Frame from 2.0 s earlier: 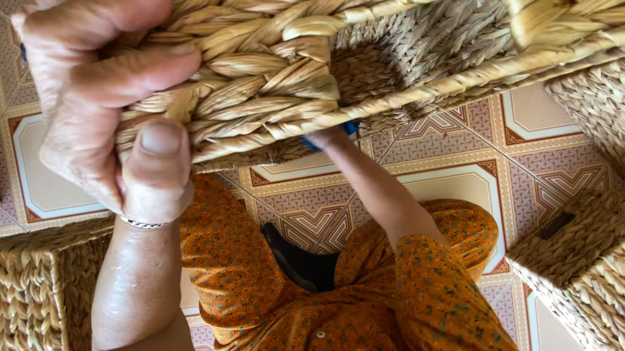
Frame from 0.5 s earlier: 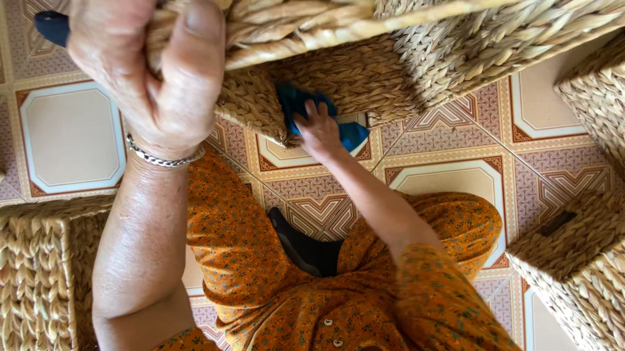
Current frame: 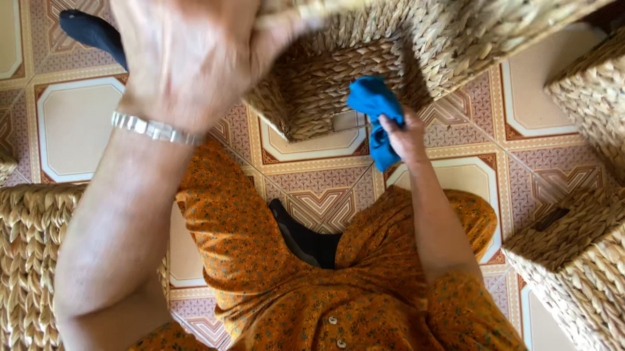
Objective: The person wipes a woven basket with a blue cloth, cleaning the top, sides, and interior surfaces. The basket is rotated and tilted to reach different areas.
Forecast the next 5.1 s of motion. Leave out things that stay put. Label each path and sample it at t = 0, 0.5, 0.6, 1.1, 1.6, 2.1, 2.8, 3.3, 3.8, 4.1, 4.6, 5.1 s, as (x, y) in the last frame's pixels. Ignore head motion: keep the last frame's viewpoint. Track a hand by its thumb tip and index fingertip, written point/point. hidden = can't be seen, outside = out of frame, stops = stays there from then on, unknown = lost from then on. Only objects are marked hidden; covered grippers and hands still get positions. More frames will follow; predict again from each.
rectangular woven basket: (361, 49) (253, 46) (238, 52) (284, 49) (361, 71) (380, 46) (383, 36) (367, 32) (371, 43) (362, 39) (360, 55) (375, 38)
blue cloth: (377, 117) (369, 122) (355, 121) (453, 81) (482, 125) (404, 114) (340, 132) (385, 115) (370, 122) (408, 129) outside (261, 56)
right hand: (380, 117)/(384, 109) (373, 117)/(378, 102) (357, 111)/(358, 98) (436, 86)/(454, 57) (470, 115)/(493, 97) (399, 77)/(400, 69) (328, 93)/(328, 90) (321, 97)/(321, 96) (357, 106)/(357, 108) (418, 114)/(424, 102) (513, 30)/(546, 8) (298, 131)/(300, 100)

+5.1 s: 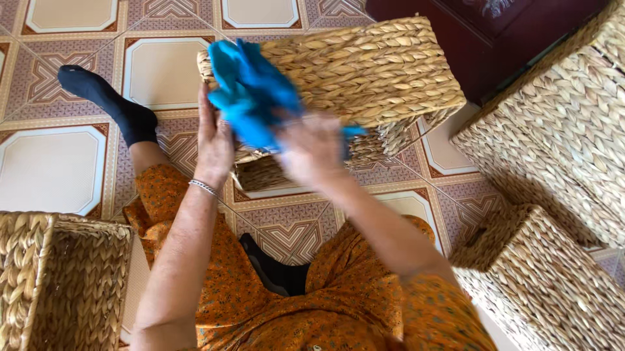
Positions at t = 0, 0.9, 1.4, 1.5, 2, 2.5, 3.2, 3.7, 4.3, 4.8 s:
rectangular woven basket: (332, 93) (323, 95) (325, 109) (326, 113) (334, 125) (343, 170) (308, 114) (303, 118) (310, 116) (319, 120)
blue cloth: (256, 96) (260, 108) (419, 65) (420, 71) (314, 98) (450, 109) (414, 125) (358, 111) (283, 116) (349, 90)
left hand: (225, 112)/(199, 88) (194, 123)/(202, 104) (250, 151)/(214, 112) (250, 156)/(213, 117) (251, 192)/(207, 146) (234, 202)/(183, 151) (259, 198)/(210, 159) (253, 179)/(212, 156) (259, 184)/(226, 155) (259, 185)/(224, 157)
right hand: (279, 153)/(283, 126) (234, 165)/(228, 135) (398, 67)/(422, 43) (356, 81)/(375, 50) (311, 108)/(287, 94) (471, 86)/(487, 67) (438, 123)/(441, 112) (367, 116)/(372, 90) (295, 119)/(286, 107) (308, 111)/(308, 89)

